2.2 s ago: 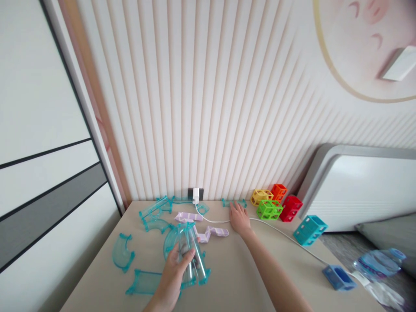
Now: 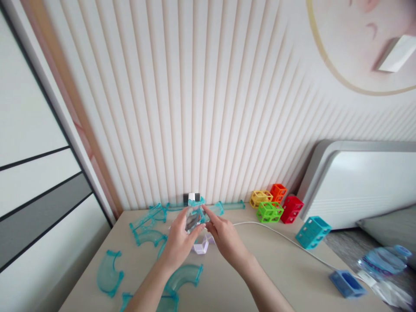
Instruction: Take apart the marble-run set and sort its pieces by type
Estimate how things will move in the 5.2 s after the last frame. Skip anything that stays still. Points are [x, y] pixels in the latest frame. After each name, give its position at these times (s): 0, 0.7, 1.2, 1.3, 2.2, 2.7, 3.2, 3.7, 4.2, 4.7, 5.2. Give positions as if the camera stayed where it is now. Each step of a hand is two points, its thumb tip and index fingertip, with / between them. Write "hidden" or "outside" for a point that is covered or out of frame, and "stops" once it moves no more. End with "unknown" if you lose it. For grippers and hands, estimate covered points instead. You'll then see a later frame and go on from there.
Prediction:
straight translucent teal track piece: [212, 211] [232, 203] [232, 203] [232, 202] [232, 202] [232, 204] [232, 203] [232, 203] [235, 203] stops
straight translucent teal track piece: [193, 219] [187, 213] [185, 213] [185, 213] [187, 214] [188, 214] [189, 215] [189, 214] [189, 214] [191, 215] [197, 218]
left hand: [203, 222]/[201, 209] [199, 216]/[196, 207] [195, 214]/[194, 207] [196, 215]/[195, 208] [197, 217]/[197, 210] [198, 218]/[198, 211] [200, 219]/[199, 212] [199, 218]/[199, 211] [199, 219]/[200, 212] [200, 219]/[200, 212] [204, 219]/[202, 215]
right hand: [207, 223]/[201, 206] [227, 208]/[228, 201] [225, 210]/[226, 204] [226, 211]/[226, 204] [231, 208]/[225, 201] [231, 216]/[233, 214] [222, 208]/[224, 203] [220, 208]/[223, 205] [222, 208]/[225, 204] [225, 206]/[225, 199] [204, 248]/[202, 229]

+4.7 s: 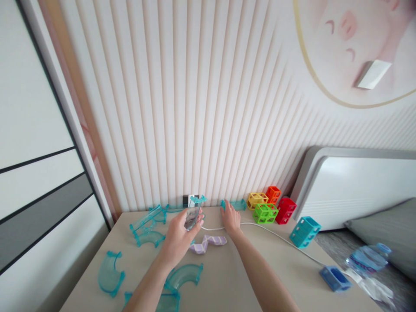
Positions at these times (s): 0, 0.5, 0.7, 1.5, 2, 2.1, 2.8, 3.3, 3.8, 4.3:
straight translucent teal track piece: [194, 214] [198, 218] [206, 224] [232, 203] stops
left hand: [202, 218]/[202, 212] [205, 218]/[202, 216] [205, 220]/[199, 211] [221, 207]/[221, 202] [227, 205]/[223, 202] [227, 205]/[223, 203] [227, 208]/[223, 205] [222, 210]/[223, 208] [186, 272]/[192, 261] [184, 277]/[190, 274]
right hand: [223, 207]/[223, 201] [206, 246]/[203, 229] [214, 238]/[210, 227] [242, 202]/[241, 200] [241, 206]/[244, 203] [241, 206]/[244, 204] [240, 207]/[244, 205] [231, 225]/[225, 221] [219, 252]/[211, 249] [218, 254]/[210, 251]

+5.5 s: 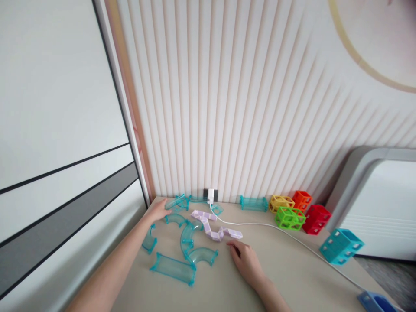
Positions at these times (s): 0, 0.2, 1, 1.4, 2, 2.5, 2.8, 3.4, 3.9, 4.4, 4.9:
straight translucent teal track piece: [176, 202] [176, 201] [181, 195] [194, 215] [235, 225] [250, 199] [254, 197] stops
left hand: [172, 205]/[171, 200] [173, 205]/[171, 201] [173, 203]/[176, 196] [200, 214]/[198, 220] [229, 224]/[224, 215] [241, 198]/[239, 194] [245, 199]/[242, 196] [246, 202]/[242, 198] [245, 206]/[241, 202] [245, 204]/[241, 201] [216, 220]/[221, 221]
right hand: [232, 247]/[225, 246] [232, 247]/[225, 246] [232, 247]/[225, 247] [233, 243]/[229, 231] [253, 225]/[247, 220] [259, 202]/[260, 198] [261, 200]/[263, 196] unknown

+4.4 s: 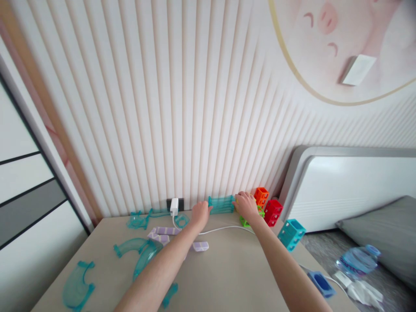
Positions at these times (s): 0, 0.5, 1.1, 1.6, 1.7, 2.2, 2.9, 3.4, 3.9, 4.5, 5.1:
straight translucent teal track piece: outside outside outside outside outside [123, 294] outside stops
curved translucent teal track piece: [169, 293] [169, 293] [169, 293] [169, 293] [165, 296] [174, 283] [177, 276] [178, 264] [180, 258] [182, 237] [170, 222]
curved translucent teal track piece: [75, 287] [75, 287] [75, 287] [75, 287] [75, 287] [75, 287] [75, 287] [69, 284] [73, 289] [136, 247] [168, 237]
left hand: [212, 209]/[208, 206] [175, 239]/[181, 238] [162, 289]/[169, 271] [169, 299]/[173, 287] [169, 301]/[174, 284] [167, 299]/[179, 275] [170, 310]/[168, 261] [95, 290]/[99, 271] outside/[80, 302] [114, 242]/[128, 227] [151, 215]/[160, 211]
right hand: [233, 201]/[234, 198] [205, 250]/[200, 246] [194, 265]/[186, 253] [171, 301]/[166, 293] [175, 299]/[169, 294] [187, 290]/[184, 284] [195, 282]/[192, 275] [193, 272]/[192, 268] [193, 271]/[191, 266] [191, 249]/[196, 247] [180, 225]/[181, 204]

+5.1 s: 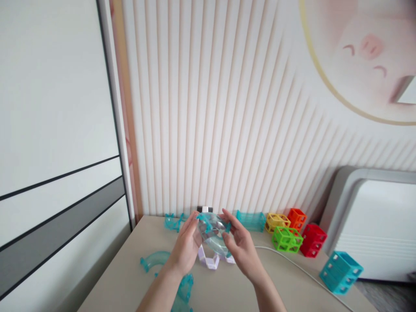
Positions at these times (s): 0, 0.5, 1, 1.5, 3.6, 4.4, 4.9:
curved translucent teal track piece: [217, 225] [217, 247] [225, 255] [215, 232] [226, 230] [231, 229] [231, 228]
curved translucent teal track piece: [212, 240] [212, 266] [219, 269] [212, 239] [225, 237] [230, 236] [230, 236]
left hand: [200, 215]/[204, 215] [211, 226]/[213, 232] [216, 229]/[217, 228] [202, 217]/[200, 209] [205, 234]/[208, 216] [209, 235]/[211, 230] [207, 233]/[209, 232]
right hand: [222, 231]/[221, 211] [223, 241]/[213, 227] [222, 245]/[211, 230] [229, 234]/[218, 218] [243, 222]/[235, 213] [251, 229]/[245, 213] [253, 227]/[249, 215]

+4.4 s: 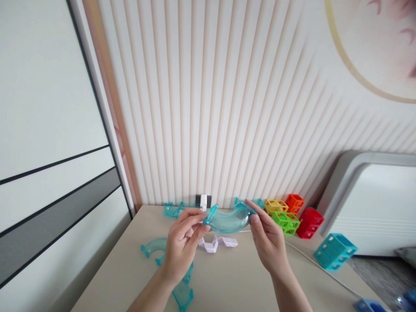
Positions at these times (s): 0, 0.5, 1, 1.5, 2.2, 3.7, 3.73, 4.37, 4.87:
curved translucent teal track piece: [229, 219] [229, 219] [230, 219] [231, 220] [235, 219] [250, 217] [250, 217] stops
curved translucent teal track piece: [229, 224] [229, 225] [230, 225] [231, 226] [235, 224] [250, 221] [249, 221] [249, 224] [249, 224]
left hand: [206, 224]/[209, 219] [205, 223]/[206, 221] [205, 225]/[208, 221] [206, 226]/[207, 224] [213, 222]/[212, 220] [241, 216]/[239, 214] [242, 217]/[239, 214] [241, 219]/[238, 215] [241, 221]/[237, 216]
right hand: [250, 217]/[244, 201] [253, 215]/[248, 203] [253, 212]/[249, 207] [254, 211]/[252, 207] [253, 213]/[249, 213] [260, 220]/[260, 220] [260, 221]/[260, 220] [264, 225]/[259, 224] [264, 225]/[259, 225]

